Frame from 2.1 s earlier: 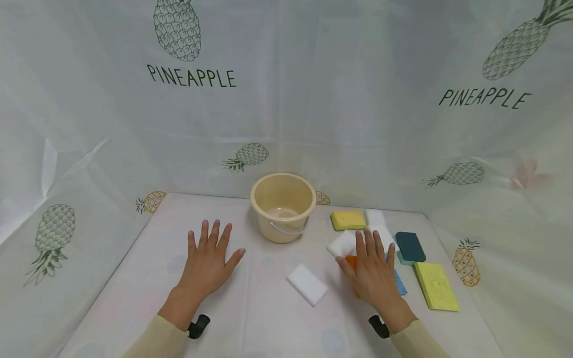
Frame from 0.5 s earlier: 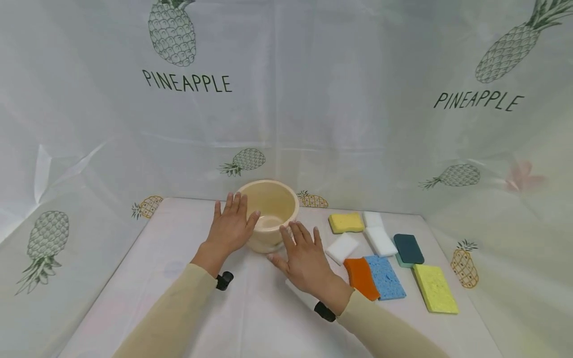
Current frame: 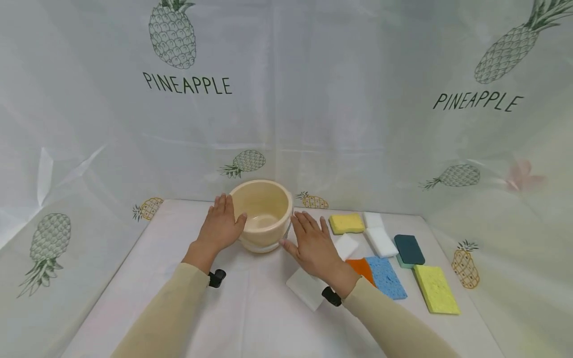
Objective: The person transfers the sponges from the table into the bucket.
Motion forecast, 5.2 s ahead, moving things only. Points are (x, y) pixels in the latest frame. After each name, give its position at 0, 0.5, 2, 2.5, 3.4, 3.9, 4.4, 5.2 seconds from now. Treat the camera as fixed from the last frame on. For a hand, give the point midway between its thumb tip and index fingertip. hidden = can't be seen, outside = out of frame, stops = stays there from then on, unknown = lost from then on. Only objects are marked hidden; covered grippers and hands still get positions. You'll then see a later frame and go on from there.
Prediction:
beige plastic bucket: (261, 215) (271, 219) (263, 278) stops
left hand: (236, 205) (249, 208) (240, 257) (233, 255) stops
right hand: (288, 231) (297, 207) (298, 269) (298, 268) (300, 267) (355, 266) (401, 290) (402, 296)

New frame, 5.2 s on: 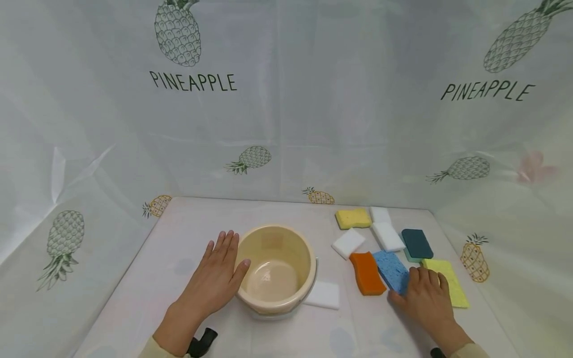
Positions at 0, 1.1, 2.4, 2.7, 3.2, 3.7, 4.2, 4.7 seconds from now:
blue cellulose sponge: (394, 271) (409, 263) (344, 231) (306, 238) (281, 262) stops
right hand: (409, 291) (429, 285) (367, 241) (326, 244) (296, 265) (291, 268) stops

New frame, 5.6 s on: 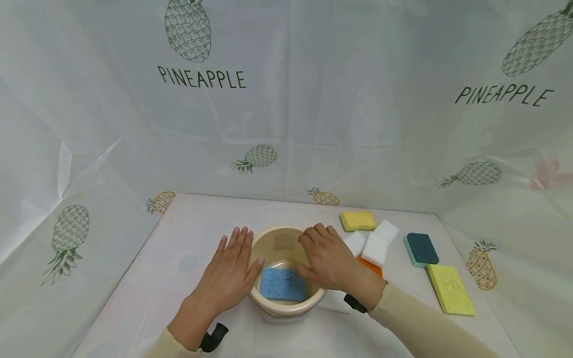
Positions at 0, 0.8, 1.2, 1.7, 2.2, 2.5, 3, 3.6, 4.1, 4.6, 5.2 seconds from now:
yellow cellulose sponge: (450, 289) (450, 289) (450, 289) (450, 289) (451, 288) (451, 288) (454, 289) (447, 283) (461, 273) (448, 263) (424, 252)
right hand: (300, 256) (371, 243) (420, 266) (456, 300) (461, 313) (461, 313) (465, 311) (458, 302) (475, 295) (463, 281) (437, 265)

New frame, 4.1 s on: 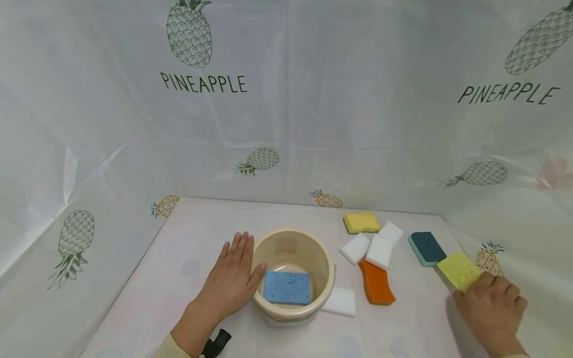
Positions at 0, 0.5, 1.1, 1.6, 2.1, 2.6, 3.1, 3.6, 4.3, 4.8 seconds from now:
yellow cellulose sponge: (464, 275) (450, 265) (424, 255) (393, 240) (352, 226) (308, 238) (290, 261) (288, 264) stops
right hand: (482, 298) (470, 284) (442, 267) (407, 250) (366, 233) (321, 245) (298, 265) (295, 269) (293, 271) (292, 273)

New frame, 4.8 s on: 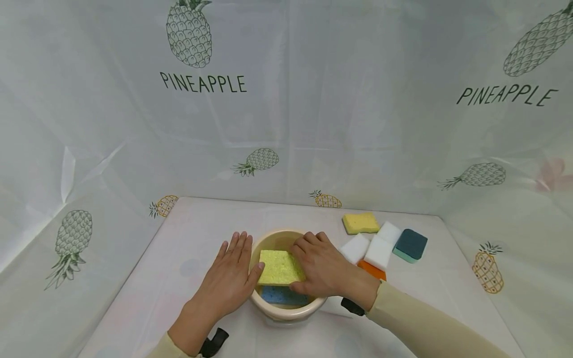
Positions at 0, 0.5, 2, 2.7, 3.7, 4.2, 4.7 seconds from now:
yellow cellulose sponge: (285, 267) (285, 267) (286, 284) stops
orange wavy sponge: (373, 270) (373, 270) (373, 270) (373, 270) (373, 270) (373, 270) (380, 282)
right hand: (291, 274) (290, 274) (312, 246) (379, 235) (400, 252) (380, 261) (377, 290)

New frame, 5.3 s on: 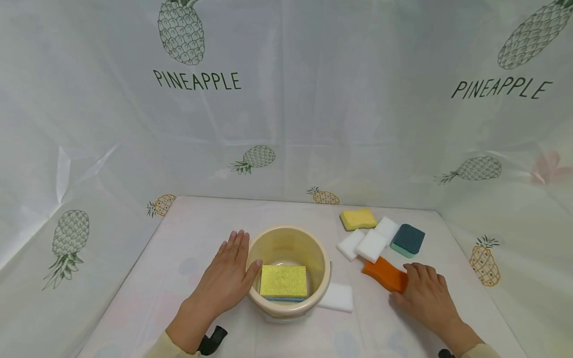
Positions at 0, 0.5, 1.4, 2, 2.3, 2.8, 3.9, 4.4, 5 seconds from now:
orange wavy sponge: (388, 275) (387, 275) (420, 270) (426, 248) (398, 237) (348, 225) (286, 251) (283, 253) (284, 271)
right hand: (406, 287) (402, 285) (437, 282) (447, 264) (419, 248) (365, 235) (296, 257) (291, 258) (292, 259)

